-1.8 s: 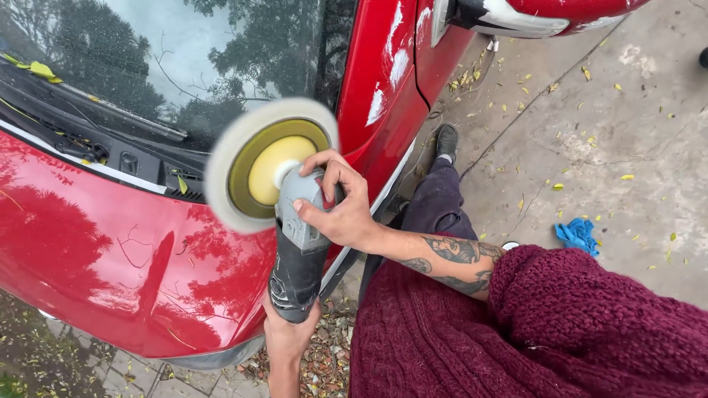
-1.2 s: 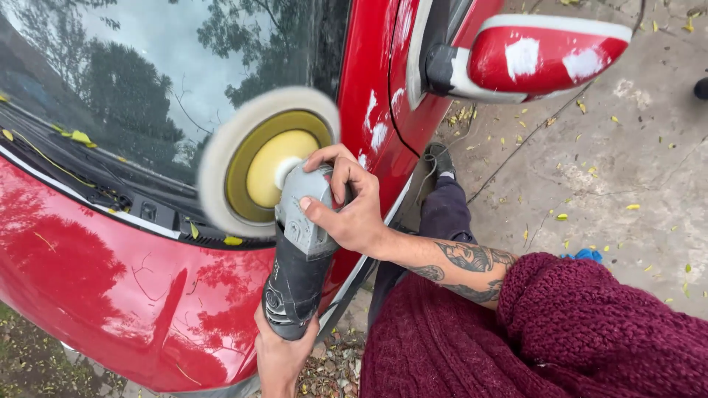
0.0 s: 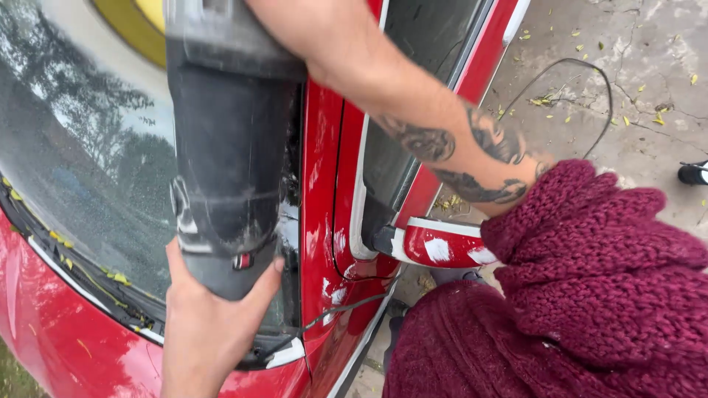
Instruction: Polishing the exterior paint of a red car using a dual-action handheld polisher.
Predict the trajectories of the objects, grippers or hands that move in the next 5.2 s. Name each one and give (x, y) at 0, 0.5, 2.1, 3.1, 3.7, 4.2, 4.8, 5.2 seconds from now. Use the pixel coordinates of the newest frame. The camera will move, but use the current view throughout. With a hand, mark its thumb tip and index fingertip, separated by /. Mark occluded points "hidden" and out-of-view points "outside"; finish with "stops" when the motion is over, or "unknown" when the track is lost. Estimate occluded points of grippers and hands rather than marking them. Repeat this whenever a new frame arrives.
gray and black electric polisher with round pad: (227, 83) (237, 178) outside (322, 376) (321, 369) (320, 351) (319, 378) (315, 313)
left hand: (275, 265)/(197, 224) (274, 327)/(214, 289) outside outside outside outside/(334, 390) outside (349, 397)/(321, 360)

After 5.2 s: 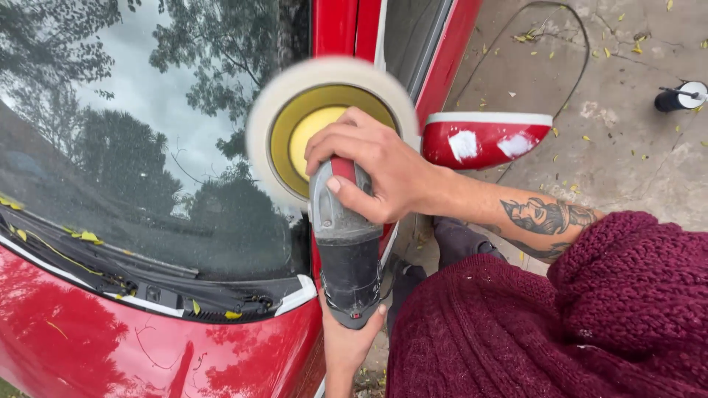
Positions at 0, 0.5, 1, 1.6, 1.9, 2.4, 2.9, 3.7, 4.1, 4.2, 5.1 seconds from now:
gray and black electric polisher with round pad: (343, 205) outside outside (344, 236) (344, 216) (335, 9) outside (372, 230) (406, 123) (412, 96) (430, 170)
left hand: (383, 307)/(345, 276) (392, 164)/(339, 130) (362, 180)/(303, 135) (355, 330)/(307, 300) (365, 316)/(311, 289) (378, 203)/(320, 164) (367, 182)/(311, 145) (413, 343)/(347, 338) (438, 278)/(383, 290) (439, 267)/(386, 272) (458, 299)/(414, 308)
right hand: (338, 185)/(320, 170) outside outside (379, 218)/(358, 207) (365, 199)/(354, 177) outside unknown

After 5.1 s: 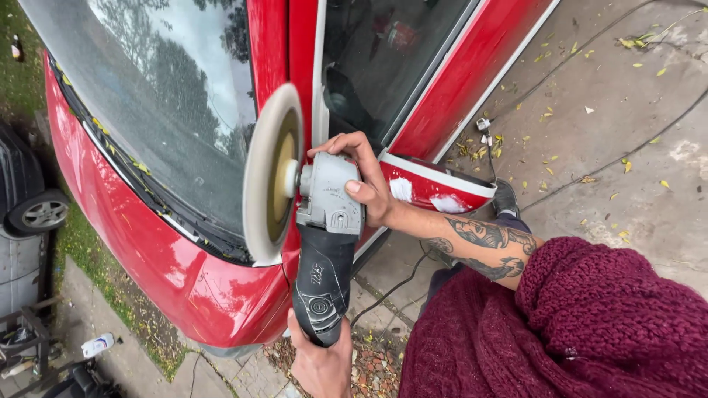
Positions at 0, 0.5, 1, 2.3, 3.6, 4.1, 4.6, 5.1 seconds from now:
gray and black electric polisher with round pad: (323, 216) (325, 164) (329, 256) (288, 154) (323, 266) (298, 243) (344, 269) (325, 268)
left hand: (340, 314)/(285, 311) (348, 284)/(288, 281) (365, 349)/(312, 338) (317, 277)/(254, 249) (341, 351)/(296, 330) (330, 331)/(276, 315) (382, 348)/(333, 339) (369, 346)/(316, 344)
right hand: (350, 184)/(332, 149) (367, 126)/(342, 86) (341, 236)/(330, 209) (297, 127)/(304, 89) (329, 250)/(330, 229) (308, 229)/(305, 198) (341, 248)/(336, 228) (331, 242)/(324, 221)

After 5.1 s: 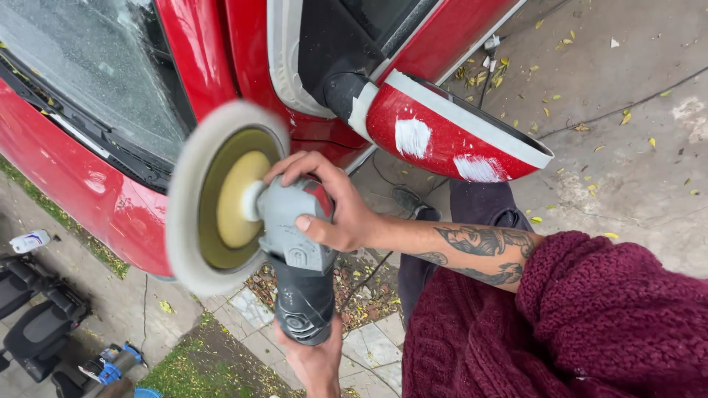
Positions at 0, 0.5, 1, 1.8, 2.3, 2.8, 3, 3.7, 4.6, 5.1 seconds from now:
gray and black electric polisher with round pad: (288, 234) (321, 220) (345, 214) (346, 209) (350, 212) (306, 232) (329, 226) (338, 228) (371, 213) (364, 207)
left hand: (336, 315)/(273, 312) (350, 304)/(291, 295) (374, 302)/(321, 288) (368, 297)/(315, 285) (376, 298)/(326, 283) (343, 304)/(287, 299) (358, 305)/(307, 295) (380, 305)/(327, 300) (448, 287)/(389, 294) (438, 296)/(374, 307)
right hand: (299, 220)/(290, 181) (335, 199)/(325, 166) (355, 186)/(348, 164) (358, 184)/(345, 161) (359, 186)/(349, 170) (317, 218)/(301, 194) (335, 208)/(324, 190) (328, 202)/(320, 174) (326, 180)/(335, 152) (315, 164)/(320, 145)

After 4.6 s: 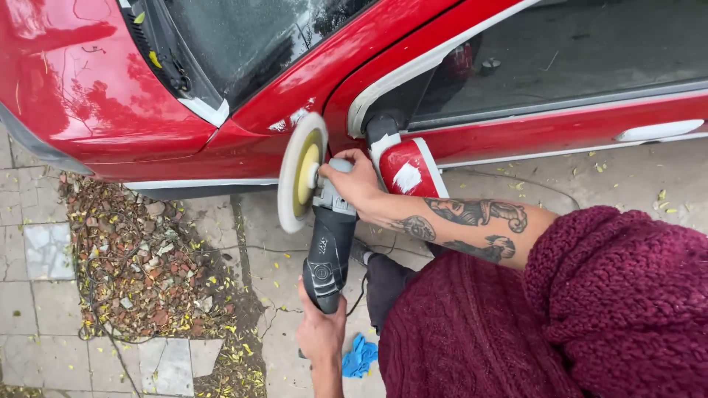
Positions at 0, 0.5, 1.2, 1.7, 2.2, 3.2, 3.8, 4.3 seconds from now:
gray and black electric polisher with round pad: (329, 210) (336, 201) (316, 223) (292, 211) (230, 208) (205, 194) (244, 178) (186, 194)
left hand: (339, 294)/(295, 276) (334, 293)/(289, 273) (319, 309)/(284, 279) (267, 292)/(255, 251) (192, 280)/(166, 243) (122, 248)/(113, 204) (167, 238)/(150, 189) (116, 249)/(94, 208)
right hand: (322, 168)/(337, 157) (336, 152)/(340, 145) (316, 193)/(327, 179) (299, 180)/(312, 165) (250, 190)/(255, 169) (243, 197)/(247, 175) (279, 183)/(286, 161) (221, 193)/(226, 176)

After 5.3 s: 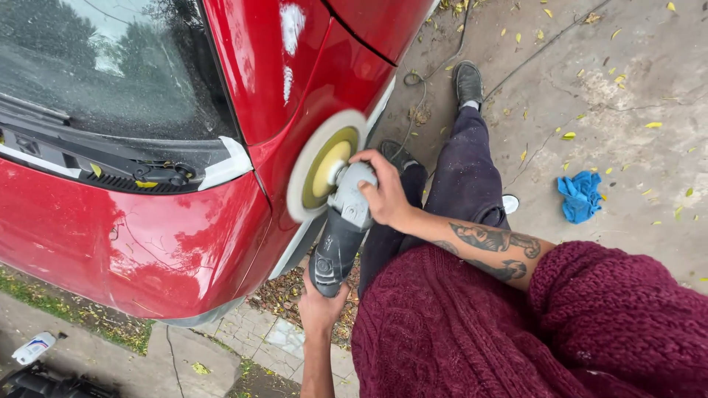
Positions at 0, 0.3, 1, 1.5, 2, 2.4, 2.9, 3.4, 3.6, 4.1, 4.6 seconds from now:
gray and black electric polisher with round pad: (341, 205) (312, 256) (350, 173) (331, 208) (366, 151) (345, 192) (331, 173) (299, 207) (288, 226) (274, 138) (268, 223)
left hand: (345, 283)/(307, 260) (335, 319)/(296, 306) (371, 259)/(320, 244) (348, 312)/(288, 306) (362, 288)/(300, 278) (350, 313)/(294, 306) (343, 304)/(278, 288) (335, 308)/(275, 297) (330, 317)/(269, 308) (350, 258)/(295, 243) (323, 301)/(274, 288)
right hand: (365, 183)/(356, 161) (324, 238)/(312, 216) (371, 134)/(354, 101) (391, 148)/(342, 128) (467, 64)/(384, 49) (426, 124)/(357, 114) (404, 110)/(345, 89) (341, 151)/(306, 118) (315, 180)/(291, 149) (312, 63)/outside (277, 201)/(256, 181)

